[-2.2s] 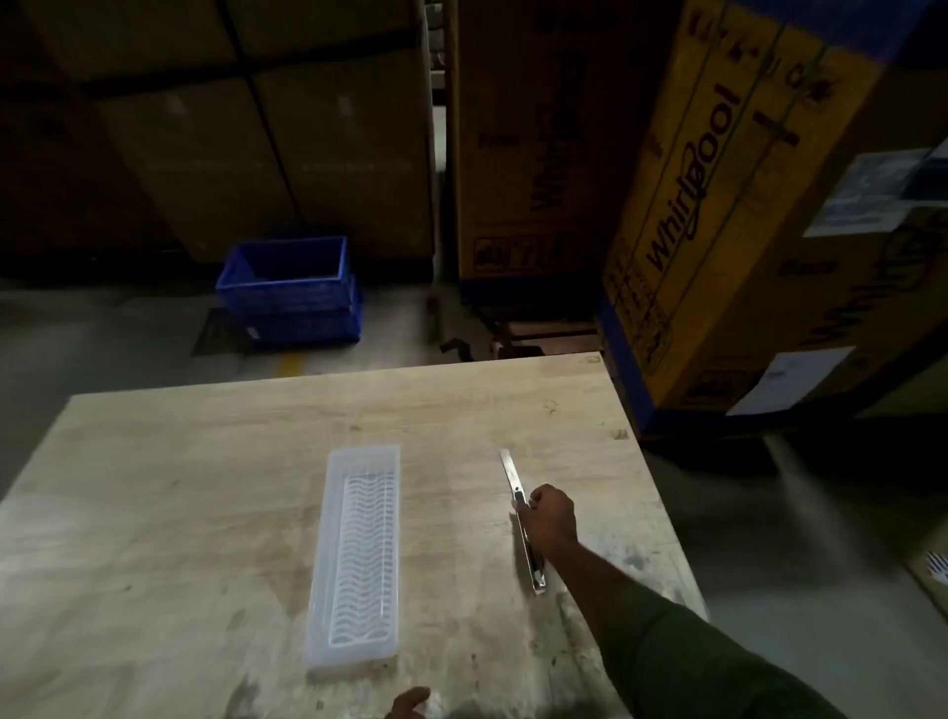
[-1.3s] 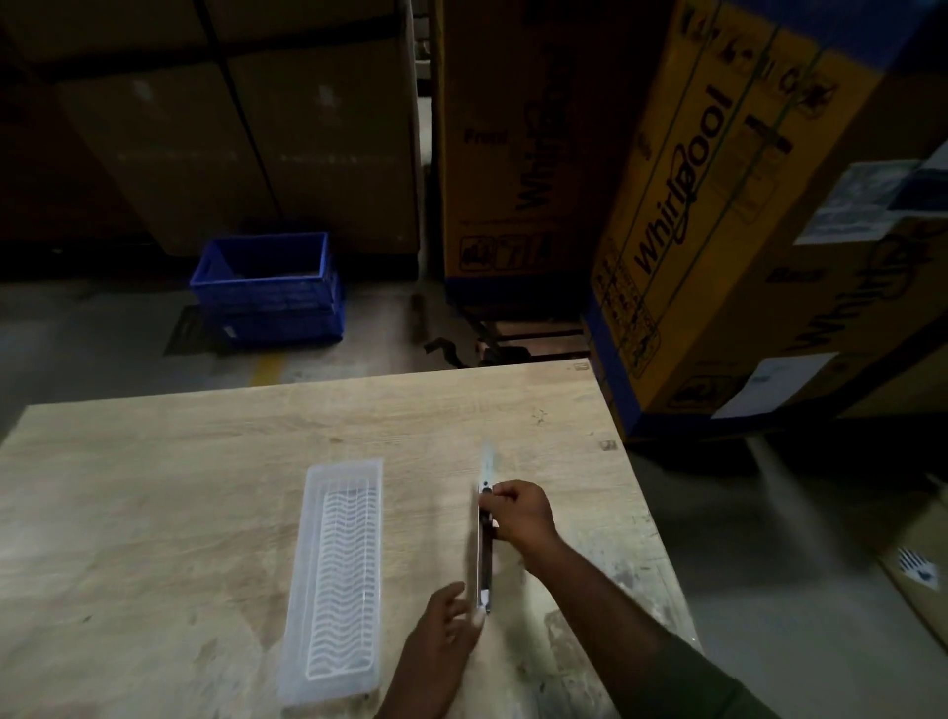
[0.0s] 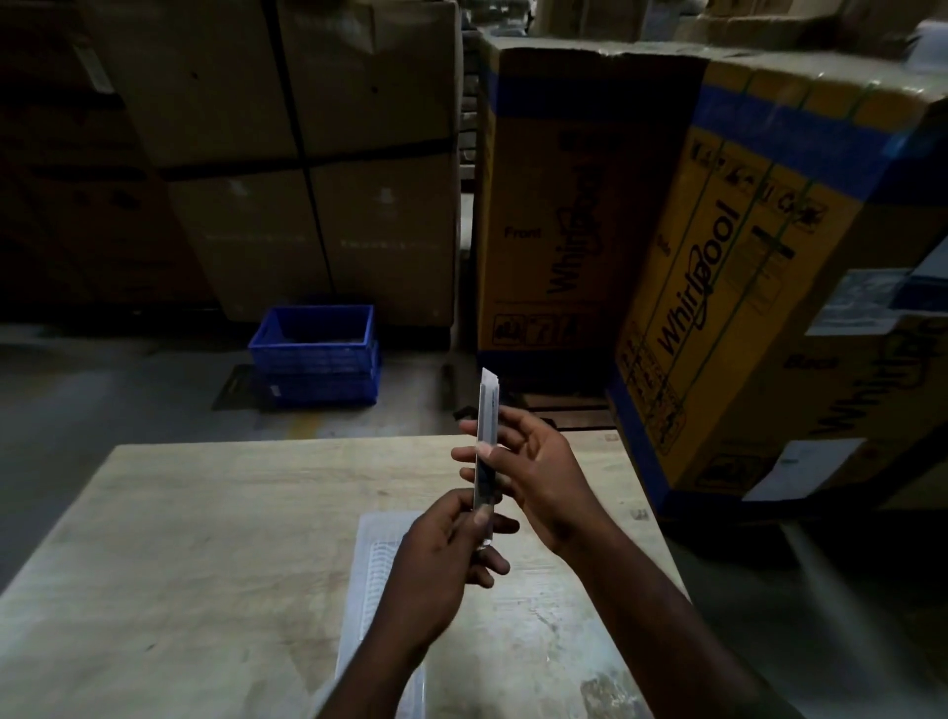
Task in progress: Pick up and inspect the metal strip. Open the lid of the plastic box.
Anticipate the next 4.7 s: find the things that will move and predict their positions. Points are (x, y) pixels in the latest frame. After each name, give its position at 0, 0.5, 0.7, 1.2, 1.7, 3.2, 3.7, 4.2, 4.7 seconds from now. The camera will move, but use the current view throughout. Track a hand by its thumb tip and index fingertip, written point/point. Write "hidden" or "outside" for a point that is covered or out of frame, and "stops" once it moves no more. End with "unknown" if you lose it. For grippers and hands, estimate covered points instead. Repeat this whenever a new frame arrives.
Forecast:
metal strip (utility knife): (486, 460) (456, 448) (455, 424) (424, 416) (418, 464) (442, 597) (433, 599) stops
clear plastic box with wavy base: (376, 578) (376, 578) (376, 578) (376, 578) (376, 578) (382, 625) (376, 634) (389, 662) (384, 657)
translucent plastic lid: (375, 574) (375, 574) (375, 574) (375, 574) (375, 574) (382, 617) (373, 627) (387, 652) (383, 648)
left hand: (485, 505)/(507, 502) (470, 478)/(495, 476) (470, 466)/(493, 459) (461, 456)/(485, 454) (456, 488)/(483, 490) (361, 689)/(346, 664) (321, 659)/(325, 644) (325, 656)/(305, 655) (321, 644)/(278, 651)
right hand: (481, 446)/(481, 412) (475, 436)/(472, 405) (486, 393)/(480, 379) (472, 411)/(472, 382) (461, 466)/(459, 443) (463, 612)/(464, 610) (450, 531)/(467, 513) (455, 593)/(478, 586) (458, 591)/(484, 580)

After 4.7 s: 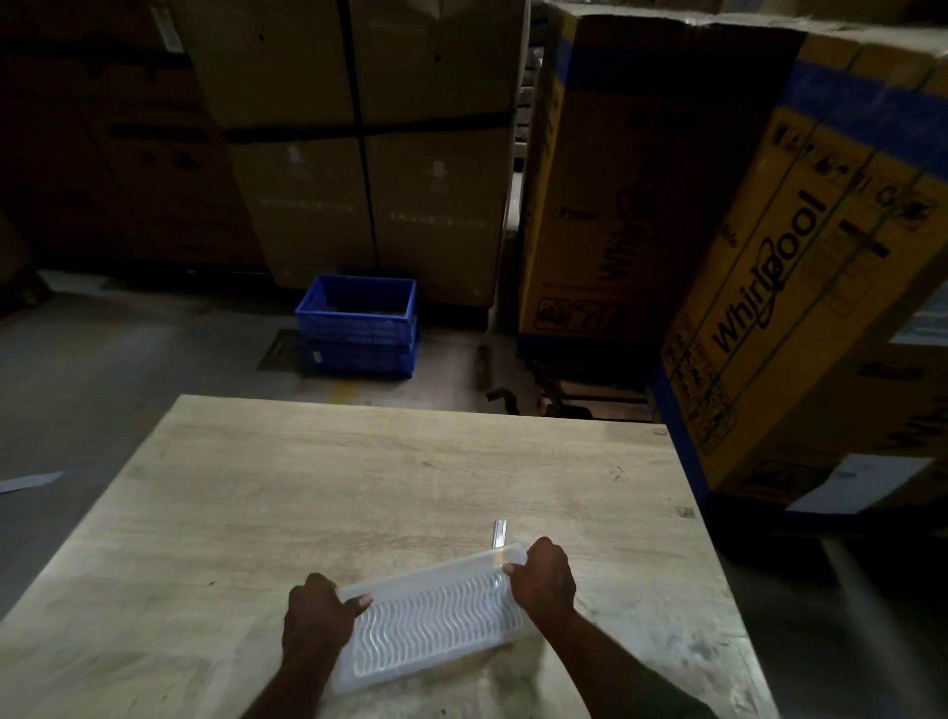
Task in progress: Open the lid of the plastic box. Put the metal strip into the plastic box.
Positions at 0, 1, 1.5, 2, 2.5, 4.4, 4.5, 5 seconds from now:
metal strip (utility knife): (498, 568) (498, 568) (498, 568) (498, 568) (498, 568) (512, 535) (492, 525) (466, 512)
clear plastic box with wavy base: (434, 620) (433, 620) (440, 605) (435, 607) (421, 604) (450, 571) (459, 558) (478, 503)
translucent plastic lid: (432, 611) (433, 610) (441, 592) (419, 528) (322, 546) (299, 550) stops
left hand: (371, 600)/(330, 602) (368, 599)/(334, 582) (373, 540)/(378, 556) (340, 518)/(352, 515) (264, 604)/(283, 604) (403, 626)/(392, 643) (420, 612)/(415, 633) (476, 619)/(463, 610)
right hand: (503, 566)/(529, 559) (505, 579)/(533, 572) (522, 572)/(537, 569) (541, 547)/(528, 567) (512, 581)/(513, 553) (500, 555)/(506, 567) (480, 547)/(485, 559) (449, 539)/(472, 514)

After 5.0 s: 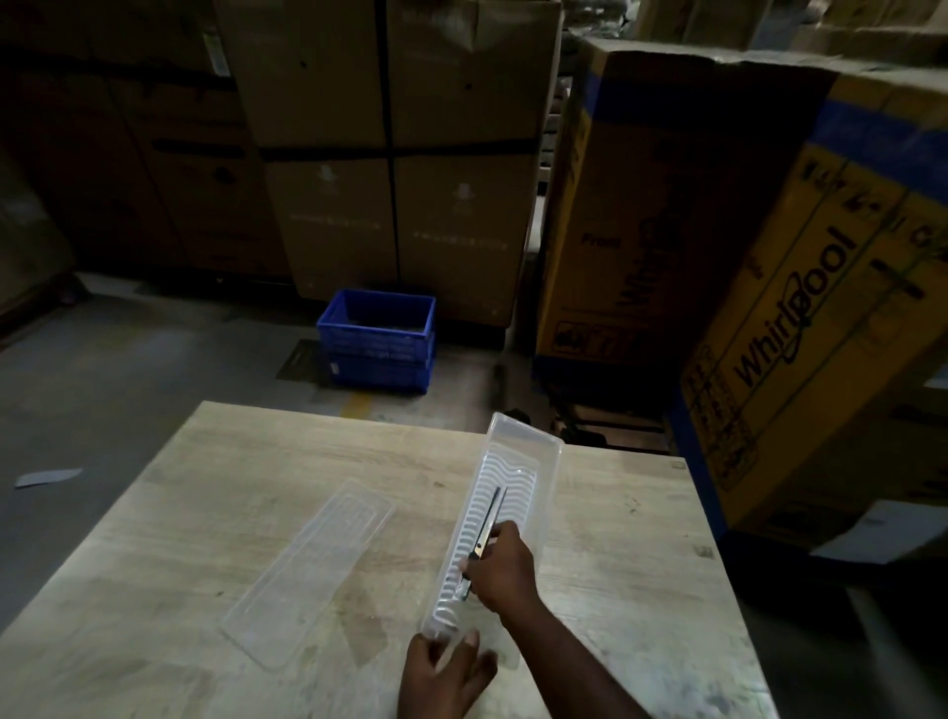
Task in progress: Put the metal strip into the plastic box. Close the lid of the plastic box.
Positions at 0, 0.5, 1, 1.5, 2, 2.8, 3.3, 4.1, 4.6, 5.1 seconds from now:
metal strip (utility knife): (481, 541) (489, 537) (481, 539) (475, 528) (477, 535) (463, 481) (485, 477) (494, 476) (494, 476) (499, 484)
clear plastic box with wavy base: (492, 531) (495, 526) (488, 530) (486, 523) (486, 529) (476, 467) (490, 468) (503, 464) (513, 466) (521, 476)
translucent plastic lid: (310, 572) (310, 572) (310, 572) (310, 572) (323, 545) (473, 463) (491, 464) (513, 460) (521, 461) (529, 471)
left hand: (484, 653)/(471, 642) (491, 639)/(480, 636) (485, 636)/(482, 612) (319, 657)/(283, 615) (328, 634)/(283, 587) (513, 542)/(440, 477) (513, 551)/(450, 483) (524, 543)/(449, 474) (545, 546)/(464, 472) (461, 530)/(471, 506)
right hand: (460, 565)/(484, 541) (499, 533)/(509, 485) (513, 528)/(499, 535) (514, 524)/(495, 528) (517, 531)/(499, 535) (504, 486)/(479, 487) (529, 473)/(504, 475) (542, 473)/(516, 475) (518, 479)/(517, 478) (538, 487)/(542, 462)

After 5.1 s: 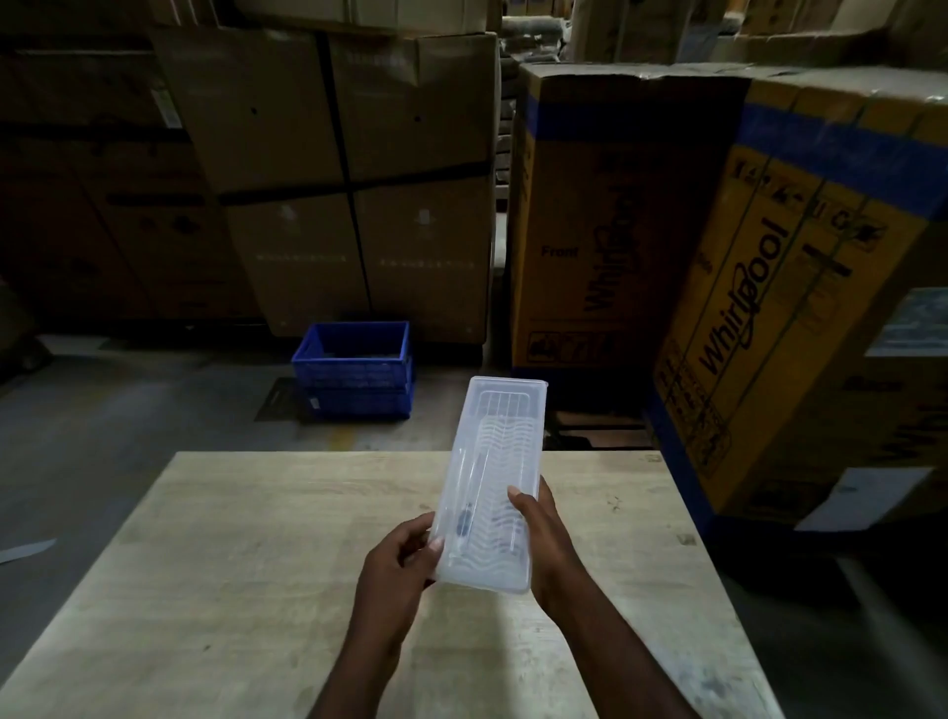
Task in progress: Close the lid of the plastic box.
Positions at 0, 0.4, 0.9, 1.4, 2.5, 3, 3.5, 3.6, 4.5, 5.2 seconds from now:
metal strip (utility knife): (471, 497) (452, 514) hidden hidden (447, 471) (446, 470) (449, 462) (461, 488) (462, 580) (466, 606)
clear plastic box with wavy base: (492, 486) (480, 496) (508, 518) (496, 511) (464, 476) (464, 472) (463, 468) (474, 492) (473, 589) (480, 616)
translucent plastic lid: (492, 480) (480, 490) (508, 513) (498, 504) (465, 470) (465, 466) (463, 457) (474, 483) (473, 582) (479, 608)
left hand: (438, 547)/(446, 522) (448, 523)/(459, 526) (480, 538)/(481, 549) (461, 524)/(468, 528) (360, 428)/(382, 447) (362, 421)/(378, 438) (364, 438)/(384, 450) (391, 487)/(394, 483) (401, 606)/(395, 591) (410, 631)/(394, 622)
right hand: (509, 495)/(513, 471) (499, 497)/(497, 483) (548, 410)/(518, 435) (546, 384)/(525, 410) (516, 399)/(518, 432) (501, 418)/(507, 445) (543, 448)/(537, 460) (547, 475)/(542, 487) (541, 592)/(544, 593) (546, 617)/(548, 617)

